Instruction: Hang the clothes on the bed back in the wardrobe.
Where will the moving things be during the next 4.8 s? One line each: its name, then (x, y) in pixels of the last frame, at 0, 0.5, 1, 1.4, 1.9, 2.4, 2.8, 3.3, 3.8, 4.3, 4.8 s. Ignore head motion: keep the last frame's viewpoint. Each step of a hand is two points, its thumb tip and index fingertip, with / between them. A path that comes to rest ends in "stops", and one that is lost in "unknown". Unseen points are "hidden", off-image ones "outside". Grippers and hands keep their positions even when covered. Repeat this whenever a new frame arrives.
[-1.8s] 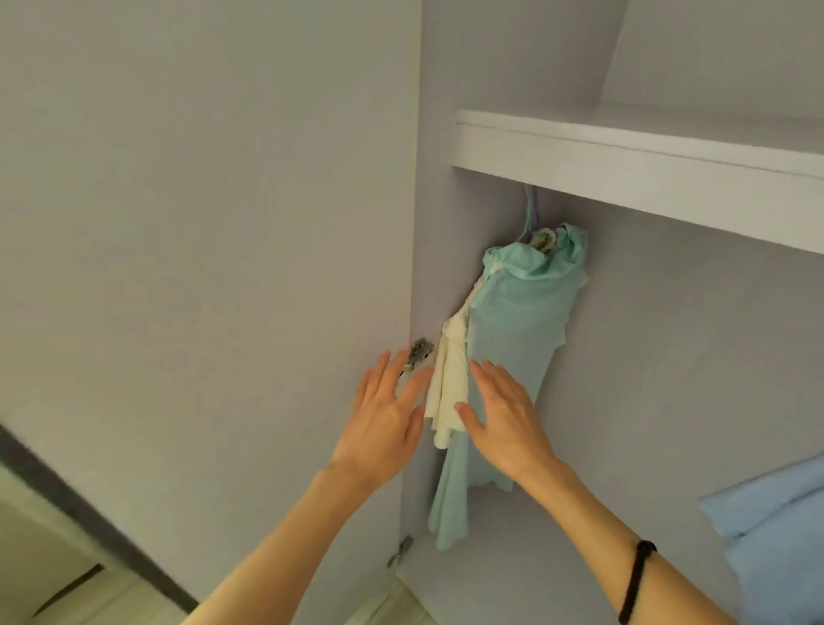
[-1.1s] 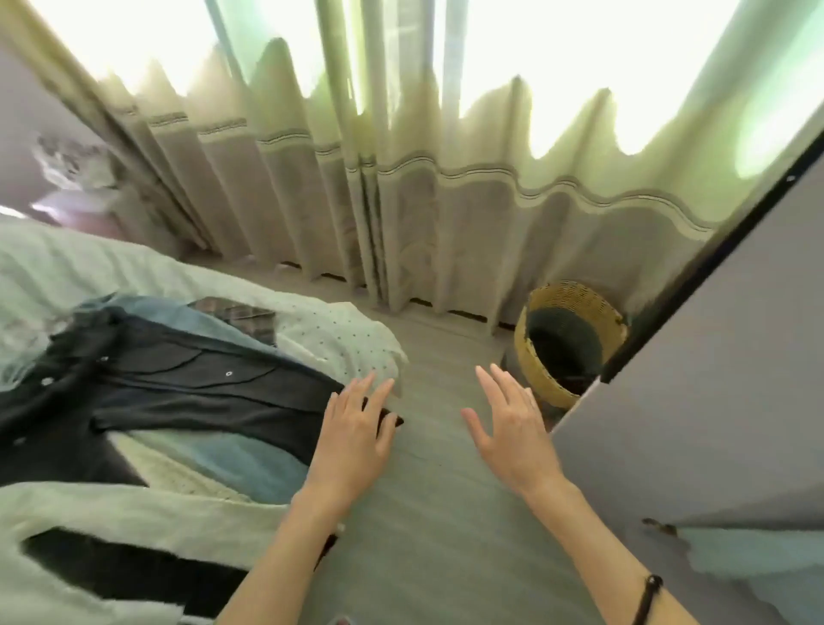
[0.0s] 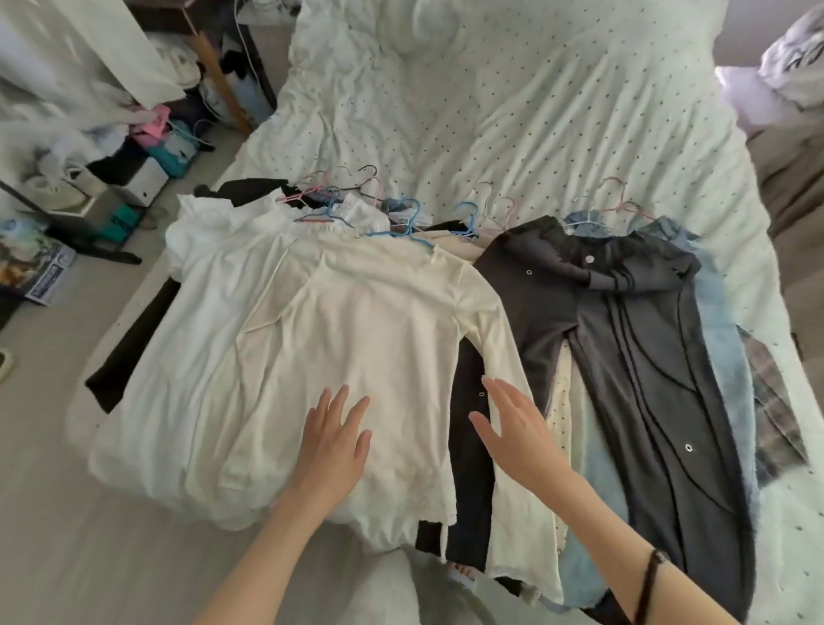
cream long-sleeved top on a blue hanger: (367, 367) (367, 367) (385, 354) (381, 335) (486, 388) outside hidden hidden hidden hidden hidden
left hand: (365, 424)/(364, 389) (353, 340)/(353, 312) (358, 343)/(358, 316) (359, 312)/(360, 298) (490, 259)/(493, 247) outside unknown
right hand: (472, 407)/(484, 367) (428, 268)/(442, 254) (438, 253)/(446, 258) (442, 238)/(445, 255) (661, 335)/(659, 359) unknown

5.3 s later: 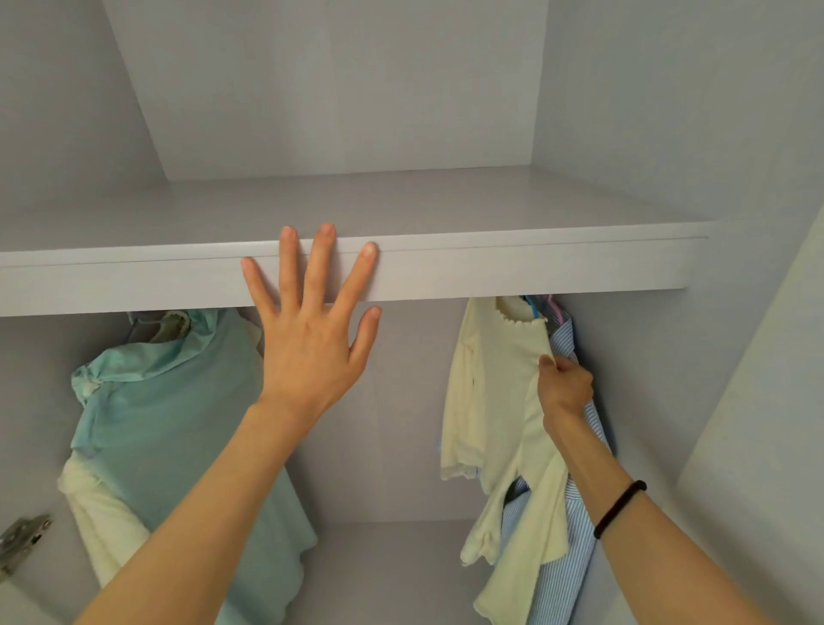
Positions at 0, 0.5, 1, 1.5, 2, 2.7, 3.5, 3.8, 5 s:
cream long-sleeved top on a blue hanger: (510, 419) (529, 438) (533, 425) stops
left hand: (370, 298)/(361, 236) (367, 299)/(361, 237) (334, 461)/(341, 400) outside unknown
right hand: (549, 359)/(542, 362) (581, 369)/(580, 375) (484, 435)/(499, 408) outside unknown

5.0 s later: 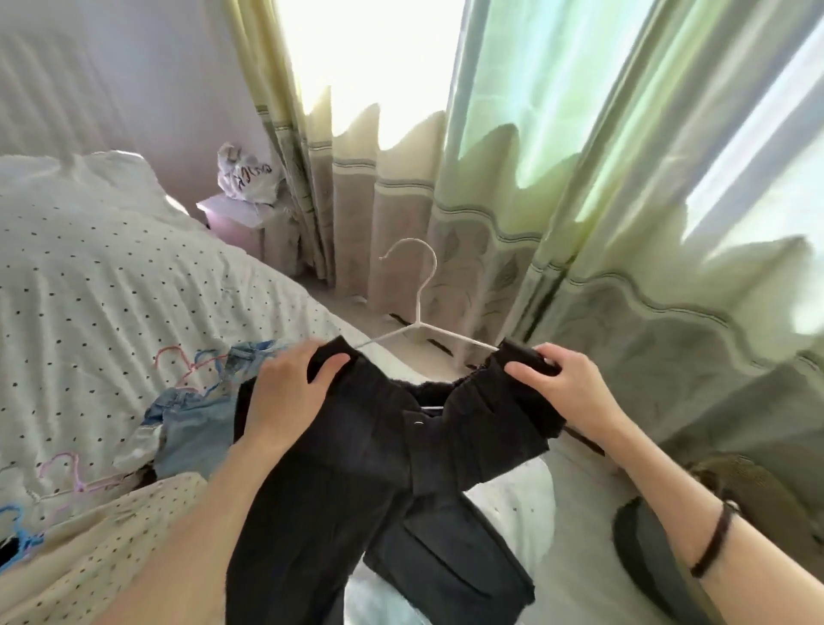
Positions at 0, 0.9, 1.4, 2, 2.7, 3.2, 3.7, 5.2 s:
black trousers on a white hanger: (386, 470) outside outside hidden hidden hidden hidden hidden
left hand: (343, 348)/(329, 340) outside unknown

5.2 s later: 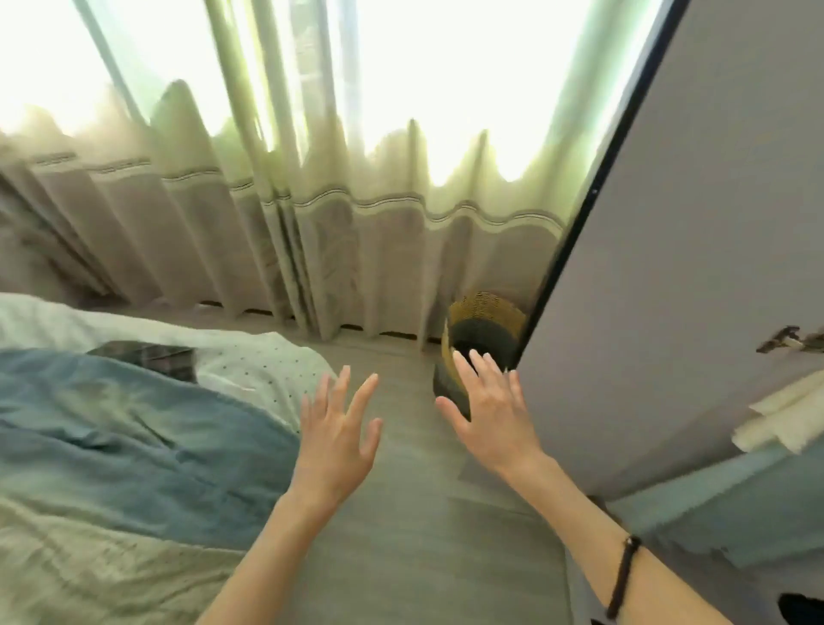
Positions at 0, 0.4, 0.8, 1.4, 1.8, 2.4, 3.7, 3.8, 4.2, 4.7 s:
white skirt on a blue hanger: hidden outside outside outside outside outside outside (40, 498) (338, 407) (551, 448)
left hand: (377, 422)/(371, 383) (54, 544)/(29, 504) outside outside outside outside outside outside (294, 272)/(290, 275) (520, 312)/(512, 312)
right hand: (438, 391)/(456, 341) (115, 476)/(129, 418) outside outside outside outside (85, 329)/(126, 341) (184, 301)/(221, 316) (500, 321)/(519, 345) (731, 496)/(769, 573)

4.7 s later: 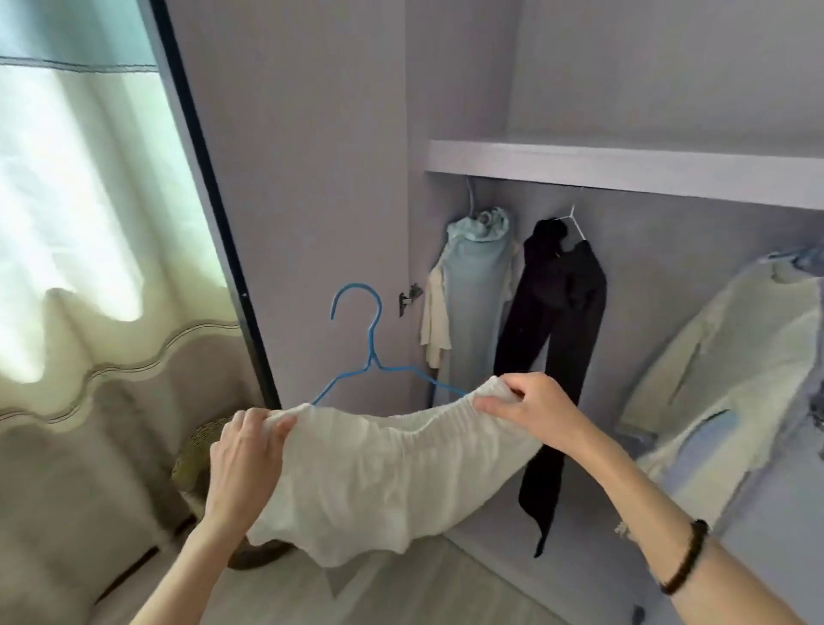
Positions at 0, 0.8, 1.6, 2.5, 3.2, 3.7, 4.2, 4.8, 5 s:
white skirt on a blue hanger: (386, 477) (511, 462) (508, 314) (477, 291) (463, 278) stops
left hand: (283, 416)/(274, 422) (427, 341)/(430, 328) (463, 182)/(464, 148) (460, 149)/(461, 139) (459, 150)/(461, 140) (454, 210)/(456, 182) (388, 349)/(377, 331) outside outside
right hand: (469, 400)/(505, 415) (569, 374)/(591, 393) (518, 269)/(520, 275) (494, 238)/(499, 242) (455, 243)/(462, 242) (459, 255)/(473, 239) (412, 327)/(409, 305) outside outside

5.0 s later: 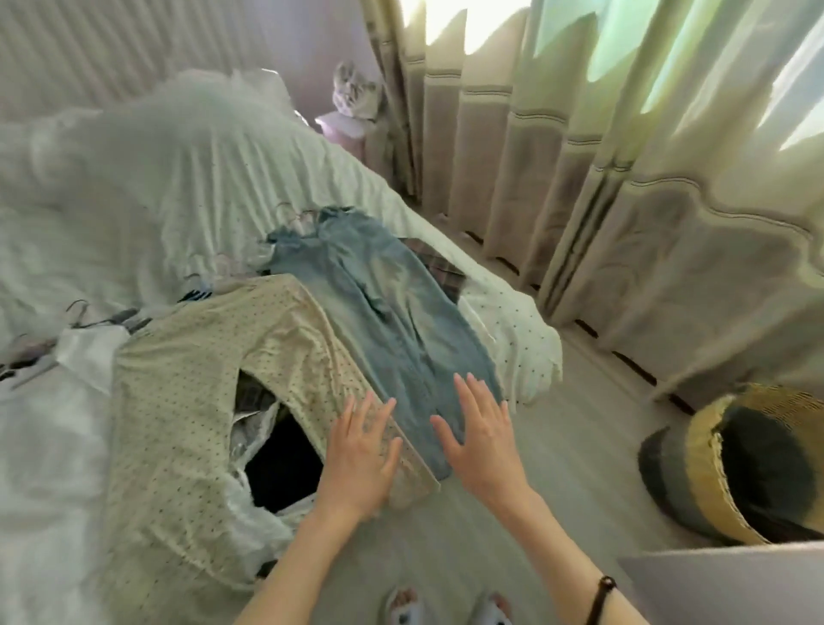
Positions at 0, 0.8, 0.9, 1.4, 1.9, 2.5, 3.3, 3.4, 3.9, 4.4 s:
beige polka-dot trousers on a blue hanger: (232, 354) (232, 354) (232, 354) (232, 354) (245, 362) (251, 349) (515, 436) (567, 477) outside outside
left hand: (399, 436)/(392, 392) (206, 398)/(191, 380) (190, 387)/(177, 369) (166, 349)/(169, 339) (163, 323)/(163, 317) (193, 295)/(200, 299) (528, 326)/(540, 329) (597, 361)/(616, 371) outside outside
right hand: (429, 409)/(456, 365) (216, 331)/(216, 301) (215, 321)/(214, 294) (238, 281)/(243, 268) (247, 282)/(257, 288) (283, 278)/(290, 290) (707, 435)/(701, 467) (812, 531)/(807, 572) unknown

